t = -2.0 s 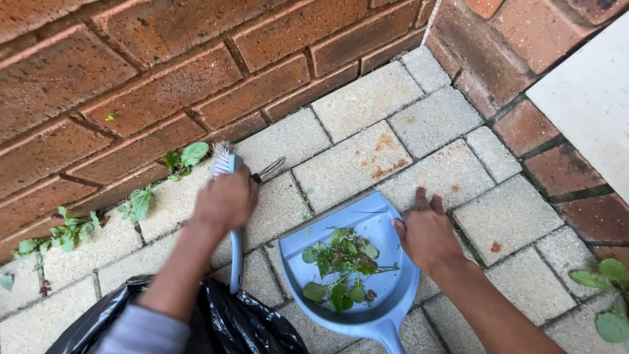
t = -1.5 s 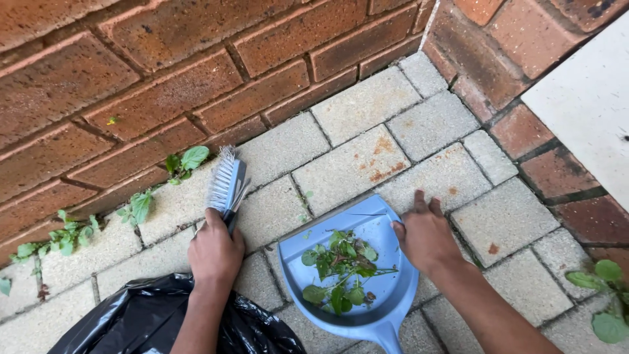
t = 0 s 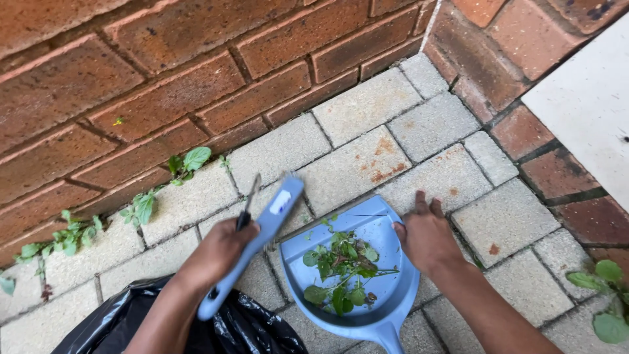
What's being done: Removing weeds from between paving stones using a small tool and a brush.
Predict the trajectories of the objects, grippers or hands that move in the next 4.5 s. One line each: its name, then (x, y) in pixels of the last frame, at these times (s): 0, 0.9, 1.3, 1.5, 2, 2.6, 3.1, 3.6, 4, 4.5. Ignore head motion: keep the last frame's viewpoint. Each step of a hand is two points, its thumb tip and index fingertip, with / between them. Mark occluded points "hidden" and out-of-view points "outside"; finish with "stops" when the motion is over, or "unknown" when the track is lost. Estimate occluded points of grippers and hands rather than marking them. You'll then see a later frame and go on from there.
blue hand brush: (255, 243) (257, 253) (273, 267) (266, 260) (259, 199) (286, 200) (286, 198) (281, 206) (281, 205) (279, 214)
blue plastic dustpan: (352, 271) (349, 270) (355, 272) (358, 276) (365, 284) stops
small black-handled knife: (246, 211) (245, 222) (254, 242) (252, 237) (265, 200) (326, 223) (328, 223) (334, 234) (309, 223) (326, 247)
left hand: (253, 222)/(262, 245) (253, 237)/(263, 259) (261, 261)/(266, 281) (259, 252)/(271, 272) (263, 212)/(258, 205) (301, 227)/(306, 220) (301, 222)/(305, 223) (313, 220)/(312, 227) (285, 236)/(294, 224) (317, 257)/(337, 248)
right hand: (396, 227)/(407, 231) (394, 225)/(404, 225) (399, 228)/(410, 232) (402, 230)/(412, 240) (411, 242)/(420, 242) (407, 242)/(417, 241) (406, 242)/(418, 238) (405, 240)/(416, 238) (402, 240)/(419, 254) (402, 239)/(421, 254)

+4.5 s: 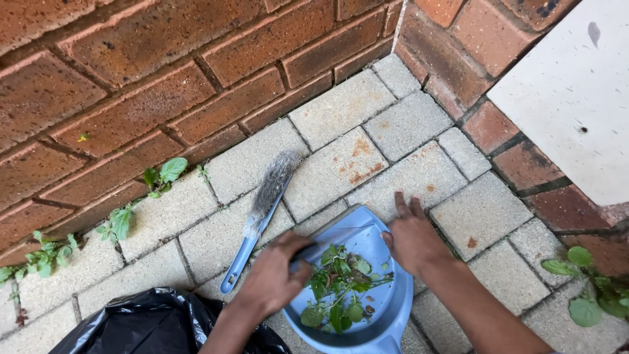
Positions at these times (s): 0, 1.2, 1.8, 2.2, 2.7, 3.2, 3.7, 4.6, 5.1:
small black-handled knife: (307, 252) hidden (266, 240) (269, 244) (267, 243) (265, 246) (264, 245) hidden hidden
left hand: (297, 263)/(317, 252) (249, 259)/(252, 248) (261, 246)/(258, 255) (260, 248)/(254, 261) (261, 246)/(255, 247) (262, 248)/(262, 244) (254, 245)/(259, 250) (263, 247)/(258, 241) (270, 264)/(267, 260)
right hand: (384, 239)/(403, 252) (382, 239)/(400, 254) (384, 238)/(393, 235) (383, 239)/(401, 251) (382, 239)/(400, 253) (382, 241)/(401, 253) (383, 240)/(392, 239) (380, 241)/(401, 255) (381, 240)/(400, 253)

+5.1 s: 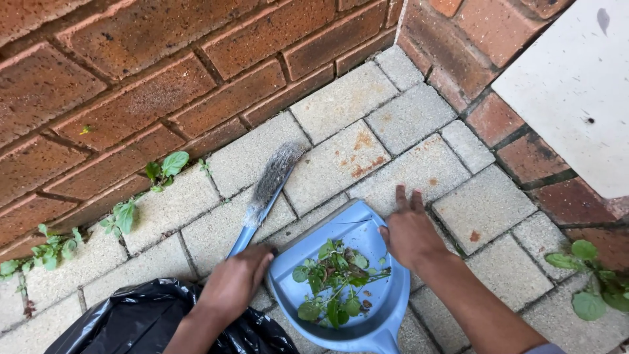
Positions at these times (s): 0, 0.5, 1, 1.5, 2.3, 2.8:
blue hand brush: (257, 212) (257, 212) (257, 212) (252, 210) (286, 232) (299, 237)
blue plastic dustpan: (341, 278) (342, 279) (344, 277) (381, 265) stops
small black-handled knife: hidden hidden (273, 259) (245, 225) (234, 214) (244, 224)
left hand: (271, 255)/(269, 251) (255, 263)/(248, 265) (271, 268)/(257, 277) (241, 238)/(235, 231) (256, 238)/(247, 248) (257, 252)/(256, 255)
right hand: (383, 232)/(402, 245) (384, 232)/(404, 243) (385, 233)/(402, 244) (442, 230)/(443, 229) (435, 236)/(434, 225) (439, 235)/(435, 232)

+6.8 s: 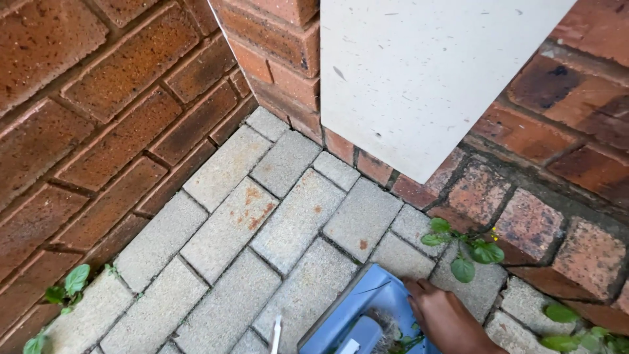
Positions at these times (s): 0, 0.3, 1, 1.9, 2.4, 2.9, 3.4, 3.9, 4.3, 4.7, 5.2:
blue hand brush: hidden hidden (343, 290) (360, 297) (367, 293) stops
blue plastic dustpan: (374, 325) (378, 327) (421, 334) (449, 341) (439, 335) (440, 332) (440, 330) (441, 332) (441, 330) (443, 328) (453, 332)
small black-handled knife: hidden hidden (303, 288) (406, 288) (367, 230) (347, 184) (358, 198) (379, 201) (383, 203) (450, 351) (435, 268)
right hand: (412, 303)/(405, 283) (419, 307)/(412, 287) (487, 336)/(487, 318) outside/(522, 347) (514, 352)/(517, 333) (499, 349)/(507, 328) (490, 345)/(503, 322) (492, 347)/(509, 323) (489, 348)/(510, 321) (486, 347)/(506, 323) (489, 341)/(504, 318)

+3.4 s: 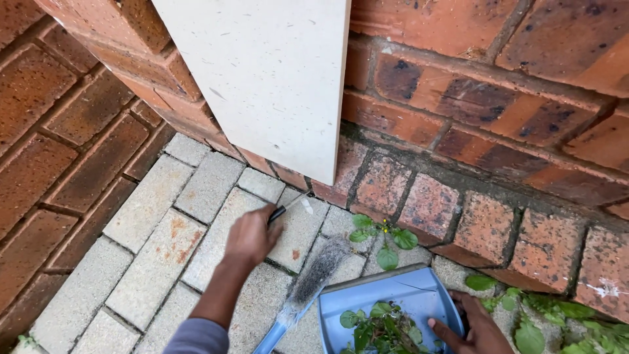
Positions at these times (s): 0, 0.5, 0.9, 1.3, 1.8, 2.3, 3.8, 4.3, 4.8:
blue plastic dustpan: (390, 320) (393, 321) (392, 319) (393, 317) (399, 320) (396, 322) (393, 327) (392, 335) (391, 336)
small black-handled knife: (284, 208) (308, 206) (311, 208) (389, 342) (365, 263) (369, 248) (375, 252) (380, 255) (374, 250)
left hand: (279, 226)/(278, 223) (310, 213)/(301, 195) (307, 215)/(308, 210) (387, 347)/(374, 320) (357, 279)/(369, 283) (365, 262)/(375, 265) (370, 267)/(376, 268) (377, 268)/(382, 265) (374, 272)/(381, 272)
right hand: (433, 324)/(445, 297) (437, 325)/(450, 297) (434, 327)/(451, 295) (431, 327)/(447, 297) (429, 321)/(442, 294) (428, 324)/(444, 295) (432, 317)/(439, 291) (438, 312)/(440, 294) (437, 312)/(443, 293)

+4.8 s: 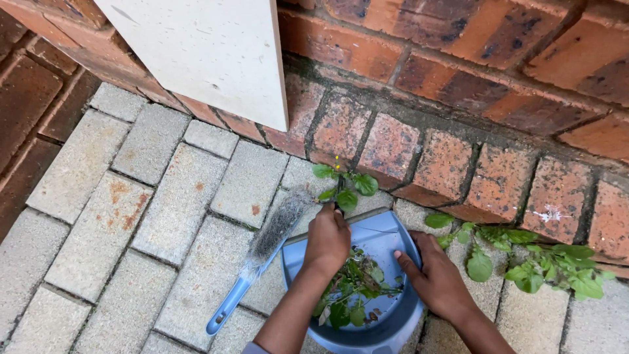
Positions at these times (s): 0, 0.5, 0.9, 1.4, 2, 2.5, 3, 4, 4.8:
small black-handled knife: (338, 201) (334, 203) (341, 203) (333, 213) (334, 169) (324, 196) (339, 169) (335, 226) (353, 193)
leafy weed with yellow flowers: (345, 183) (345, 183) (345, 183) (345, 183) (346, 183) (345, 182) (353, 180) (355, 255) (354, 276)
left hand: (338, 222)/(346, 221) (331, 213)/(341, 221) (338, 216)/(348, 222) (331, 224)/(343, 231) (347, 179)/(350, 189) (343, 204)/(340, 200) (346, 180)/(344, 182) (348, 252)/(345, 258) (318, 197)/(336, 176)
right hand: (401, 254)/(407, 237) (400, 257)/(406, 237) (398, 260)/(406, 240) (398, 258)/(406, 234) (398, 264)/(405, 237) (396, 264)/(407, 235) (395, 269)/(407, 234) stops

